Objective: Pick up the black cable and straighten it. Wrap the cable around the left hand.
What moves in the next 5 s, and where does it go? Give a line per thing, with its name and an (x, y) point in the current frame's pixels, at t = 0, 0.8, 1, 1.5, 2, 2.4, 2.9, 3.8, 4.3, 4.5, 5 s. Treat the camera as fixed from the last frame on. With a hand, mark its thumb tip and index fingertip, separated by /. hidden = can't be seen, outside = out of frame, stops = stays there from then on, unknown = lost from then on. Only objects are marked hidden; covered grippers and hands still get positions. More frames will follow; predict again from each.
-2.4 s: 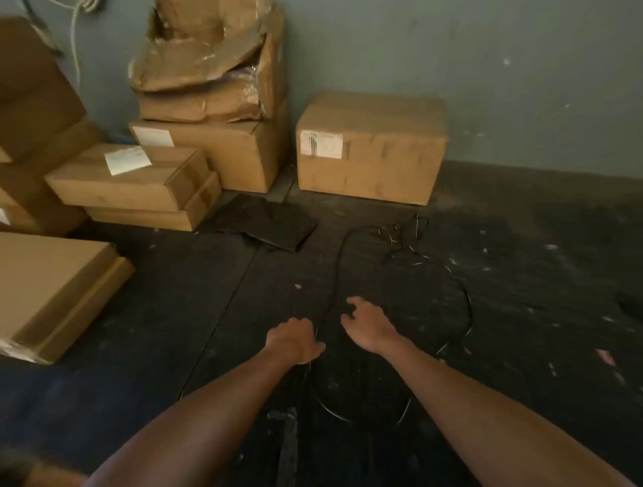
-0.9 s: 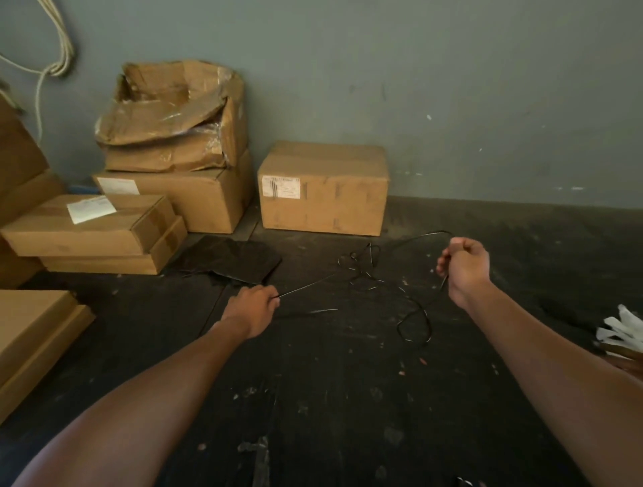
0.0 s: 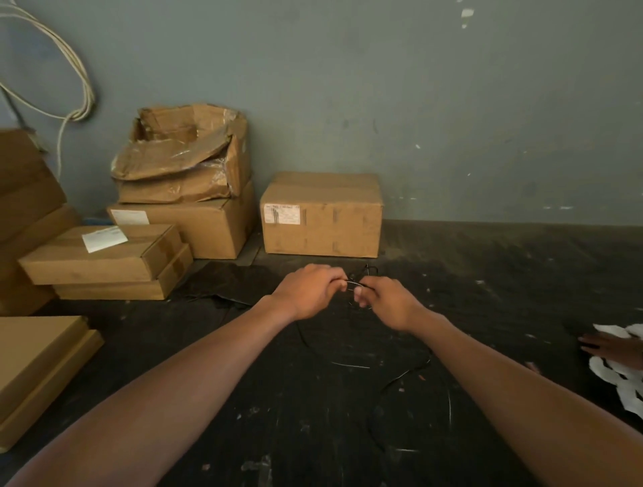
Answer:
black cable: (355, 285) (373, 228) (351, 244) (346, 275) (368, 302) (360, 305) (323, 277) (355, 245) (333, 273) (317, 273) (317, 272)
left hand: (343, 282)/(344, 288) (256, 283)/(265, 289) (273, 258)/(281, 266) (330, 242)/(345, 255) (331, 206)/(376, 227) (331, 201)/(370, 206) (278, 176)/(295, 171) (365, 248)/(397, 251) (348, 201)/(382, 197) (332, 198)/(362, 191) (325, 230)/(352, 226)
right hand: (356, 287)/(356, 302) (414, 229)/(406, 235) (376, 258)/(386, 236) (348, 240)/(338, 249) (365, 230)/(350, 240) (350, 243)/(335, 236) (321, 290)/(308, 290) (363, 208)/(368, 212) (330, 336)/(314, 333) (318, 337)/(302, 337) (345, 249)/(355, 254)

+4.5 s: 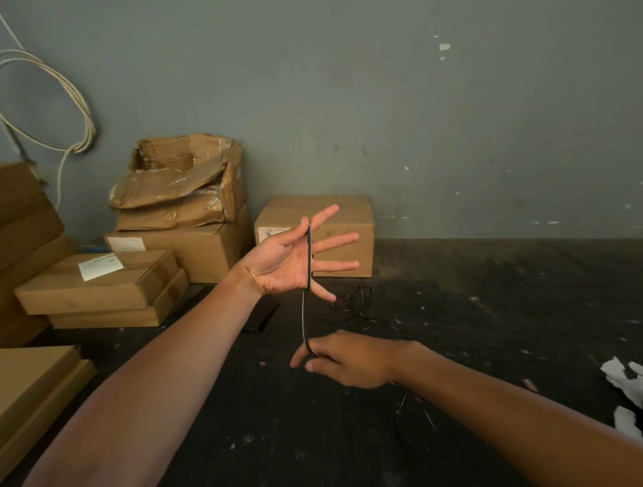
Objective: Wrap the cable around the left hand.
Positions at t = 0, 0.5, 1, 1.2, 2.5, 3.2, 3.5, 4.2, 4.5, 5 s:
black cable: (306, 296) (306, 296) (331, 290) (329, 282) (324, 292) (335, 269) (317, 266) (321, 293) (332, 294) (333, 305)
left hand: (318, 223)/(346, 216) (311, 255)/(338, 250) (345, 275)/(380, 273) (344, 247)/(386, 239) (334, 266)/(362, 266) (347, 235)/(386, 229) (325, 227)/(357, 219) (329, 263)/(354, 269) (345, 267)/(369, 272) (347, 286)/(378, 293)
right hand: (306, 360)/(291, 361) (329, 273)/(339, 278) (362, 236)/(358, 241) (356, 288)/(348, 298) (340, 245)/(341, 241) (344, 341)/(331, 345) (314, 370)/(300, 369) (336, 295)/(337, 294) (346, 269)/(353, 260) (356, 250)/(361, 246)

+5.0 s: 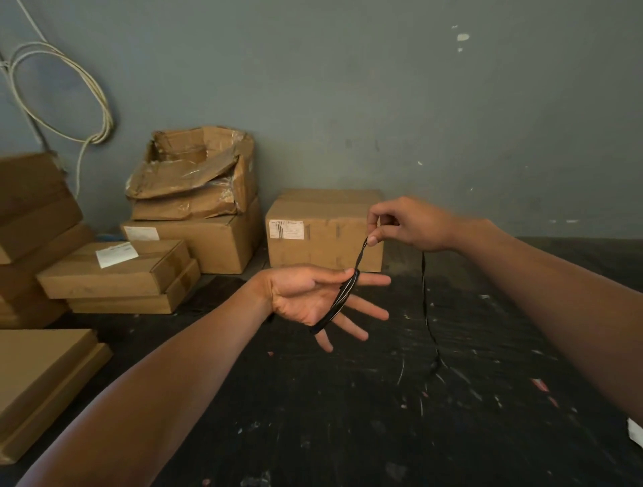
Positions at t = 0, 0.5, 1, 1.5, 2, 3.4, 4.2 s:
black cable: (342, 296) (334, 243) (319, 214) (308, 225) (329, 268) (292, 202) (286, 179)
left hand: (356, 277)/(386, 285) (346, 211)/(386, 207) (321, 183)/(355, 173) (299, 194)/(323, 184) (337, 243)/(358, 256) (294, 169)/(329, 161) (286, 144)/(320, 136)
right hand: (366, 242)/(371, 238) (365, 234)/(359, 248) (322, 284)/(312, 289) (322, 292)/(319, 298) (346, 263)/(352, 261) (361, 300)/(358, 304) (404, 331)/(386, 317)

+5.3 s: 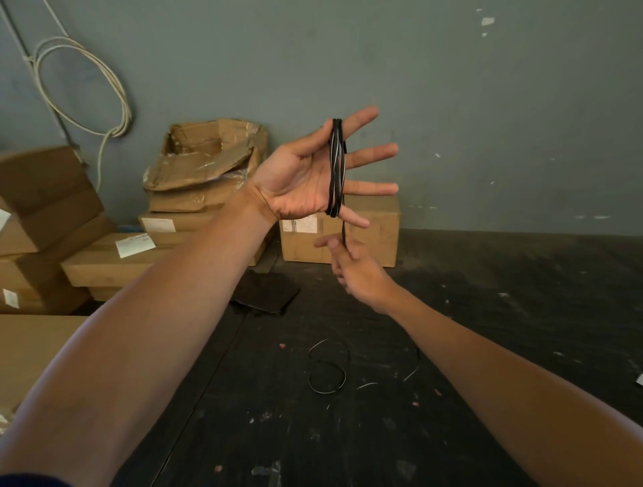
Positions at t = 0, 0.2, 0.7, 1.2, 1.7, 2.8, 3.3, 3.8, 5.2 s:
black cable: (337, 171) (331, 183) (316, 199) (323, 227) (338, 274) (332, 201) (306, 233) (320, 273) (340, 222)
left hand: (344, 135)/(381, 131) (334, 148)/(367, 142) (303, 166)/(327, 156) (316, 190)/(338, 185) (347, 243)/(370, 247) (337, 165)/(375, 155) (306, 196)/(333, 194) (329, 244)/(353, 249) (336, 189)/(366, 179)
right hand: (331, 237)/(316, 243) (317, 263)/(305, 273) (328, 266)/(329, 288) (346, 266)/(345, 269) (359, 227)/(361, 212) (325, 316)/(307, 318) (327, 295)/(328, 310) (357, 227)/(363, 231) (324, 316)/(309, 318)

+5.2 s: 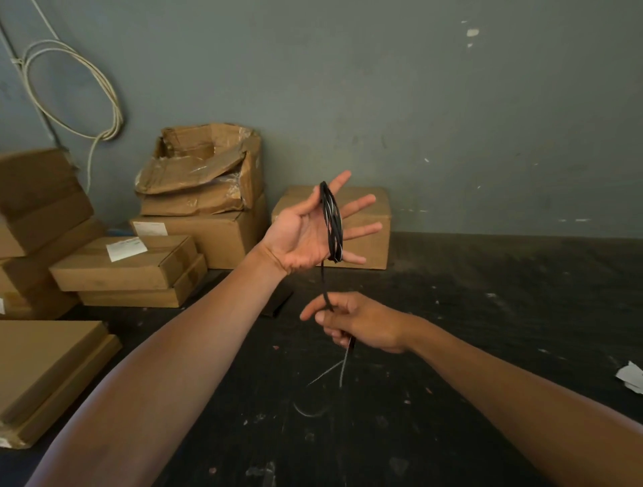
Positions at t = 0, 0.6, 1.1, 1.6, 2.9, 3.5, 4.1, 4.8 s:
black cable: (333, 223) (287, 234) (304, 254) (339, 297) (338, 227) (324, 238) (338, 277) (361, 298)
left hand: (328, 191)/(357, 182) (277, 207)/(302, 198) (302, 222)/(326, 219) (350, 271)/(377, 278) (336, 196)/(366, 190) (317, 207)/(340, 203) (344, 253)/(364, 259) (379, 271)/(411, 282)
right hand: (318, 314)/(303, 317) (340, 305)/(331, 319) (341, 279)/(338, 293) (359, 237)/(370, 231) (336, 310)/(333, 321) (335, 269)/(352, 295) (374, 235)/(385, 247) (389, 229)/(395, 239)

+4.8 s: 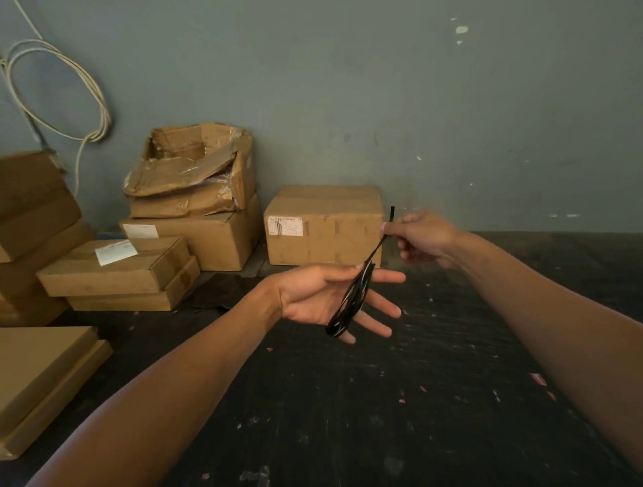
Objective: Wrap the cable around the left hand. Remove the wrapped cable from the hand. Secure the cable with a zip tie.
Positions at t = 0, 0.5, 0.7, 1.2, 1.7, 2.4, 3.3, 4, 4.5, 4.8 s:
black cable: (352, 299) (339, 247) (325, 229) (322, 236) (324, 242) (352, 261) (368, 304) (392, 375) (405, 423) (397, 432)
left hand: (369, 272)/(401, 282) (341, 218)/(377, 224) (315, 204)/(322, 213) (310, 212)/(312, 229) (308, 221)/(310, 238) (326, 240)/(340, 246) (364, 279)/(367, 284) (393, 340)/(390, 364) (401, 386)/(398, 413) (394, 395)/(393, 422)
right hand: (380, 228)/(385, 238) (372, 230)/(369, 216) (365, 233)/(365, 227) (359, 237)/(351, 241) (353, 247)/(356, 242) (376, 243)/(373, 241) (381, 288)/(383, 276) (424, 352)/(423, 348) outside outside

